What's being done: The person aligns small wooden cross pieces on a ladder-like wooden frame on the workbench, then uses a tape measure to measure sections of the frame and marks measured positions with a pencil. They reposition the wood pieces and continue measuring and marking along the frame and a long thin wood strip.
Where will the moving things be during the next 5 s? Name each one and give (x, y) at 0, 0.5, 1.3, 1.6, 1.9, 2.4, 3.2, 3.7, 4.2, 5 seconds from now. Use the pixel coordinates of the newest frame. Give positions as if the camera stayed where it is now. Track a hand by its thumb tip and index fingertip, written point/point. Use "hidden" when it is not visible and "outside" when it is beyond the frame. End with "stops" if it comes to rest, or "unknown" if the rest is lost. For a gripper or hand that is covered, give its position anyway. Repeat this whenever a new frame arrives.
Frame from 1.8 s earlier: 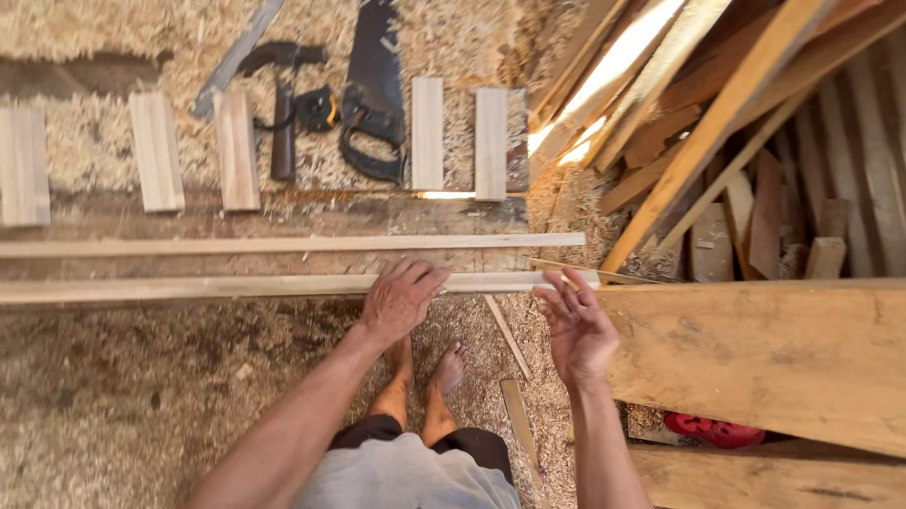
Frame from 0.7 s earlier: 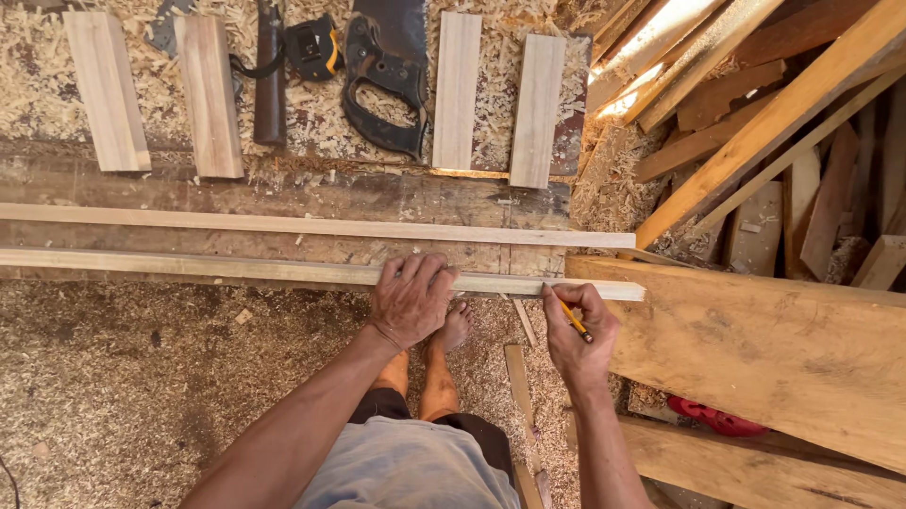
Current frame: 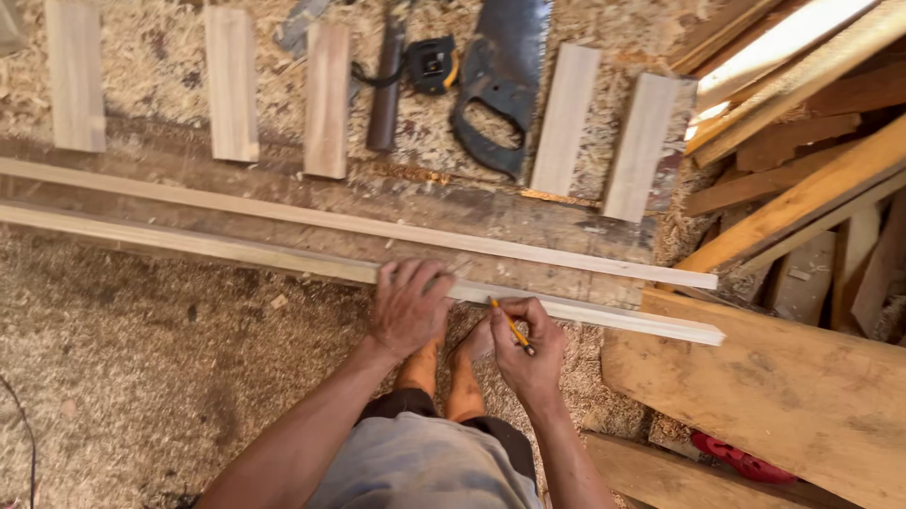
yellow pencil: (512, 327) (534, 325) (416, 323) (415, 316) (423, 308) (299, 293) (330, 305) (247, 285) (171, 274) (150, 264)
left hand: (450, 296)/(450, 279) (458, 297)/(457, 280) (354, 277)/(353, 266) (354, 280)/(354, 263) (361, 279)/(362, 259) (230, 251)/(229, 237) (238, 259)/(236, 247) (135, 236)/(132, 222) (157, 250)/(150, 233) (15, 213)/(20, 204)
right hand: (497, 314)/(501, 315) (512, 308)/(511, 315) (402, 303)/(405, 305) (403, 295)/(405, 301) (408, 286)/(407, 291) (287, 273)/(291, 279) (315, 281)/(311, 287) (235, 263)/(235, 273) (162, 256)/(163, 259) (139, 246)/(137, 253)

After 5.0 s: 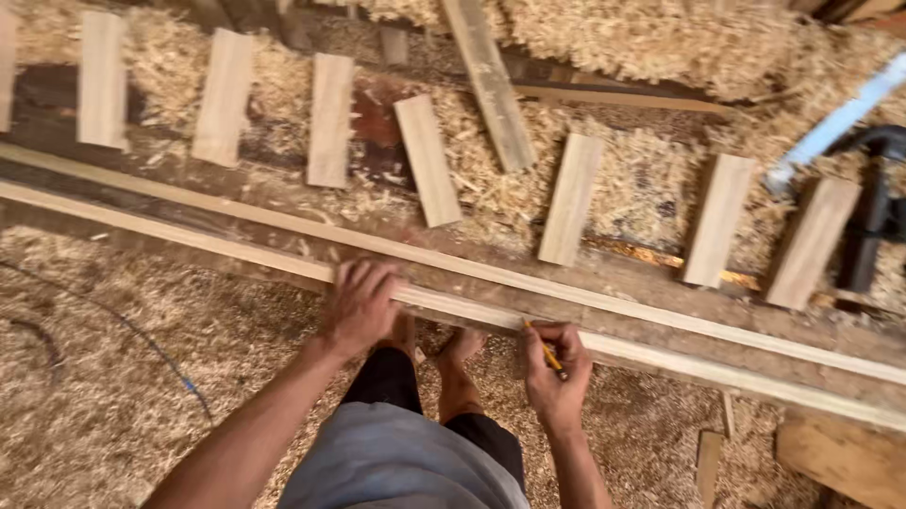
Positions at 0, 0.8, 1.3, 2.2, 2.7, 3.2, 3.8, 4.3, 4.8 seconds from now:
yellow pencil: (548, 353) (503, 339) (401, 323) (402, 309) (274, 293) (255, 278) (194, 265) (139, 257) (181, 257)
left hand: (400, 290)/(400, 279) (420, 304)/(418, 289) (303, 260)/(305, 253) (302, 273)/(299, 243) (226, 253)/(226, 236) (222, 252)/(222, 236) (137, 234)/(133, 213) (141, 233)/(137, 218) (148, 243)/(141, 213)
right hand: (530, 334)/(531, 341) (486, 317)/(483, 325) (389, 302)/(388, 305) (389, 285)/(387, 292) (261, 269)/(262, 269) (243, 262)/(246, 268) (186, 244)/(189, 249) (132, 237)/(133, 241) (170, 233)/(169, 239)

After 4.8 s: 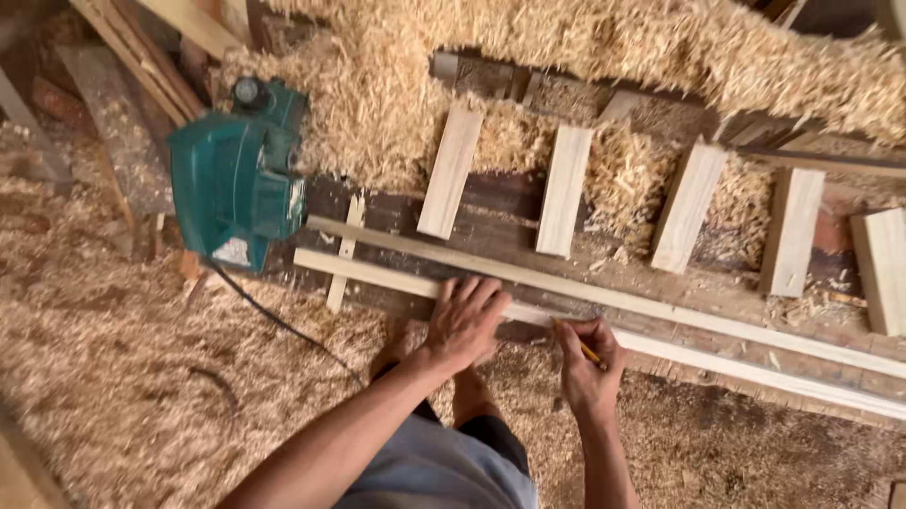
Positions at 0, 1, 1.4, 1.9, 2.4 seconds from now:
yellow pencil: (586, 351) (409, 311) (419, 316) (460, 309) (695, 399)
left hand: (495, 323)/(501, 297) (381, 284)/(377, 270) (378, 282)/(381, 273) (376, 279)/(376, 269) (548, 323)/(557, 286)
right hand: (564, 324)/(563, 330) (393, 296)/(398, 296) (406, 298)/(407, 299) (439, 299)/(436, 299) (687, 366)/(685, 371)

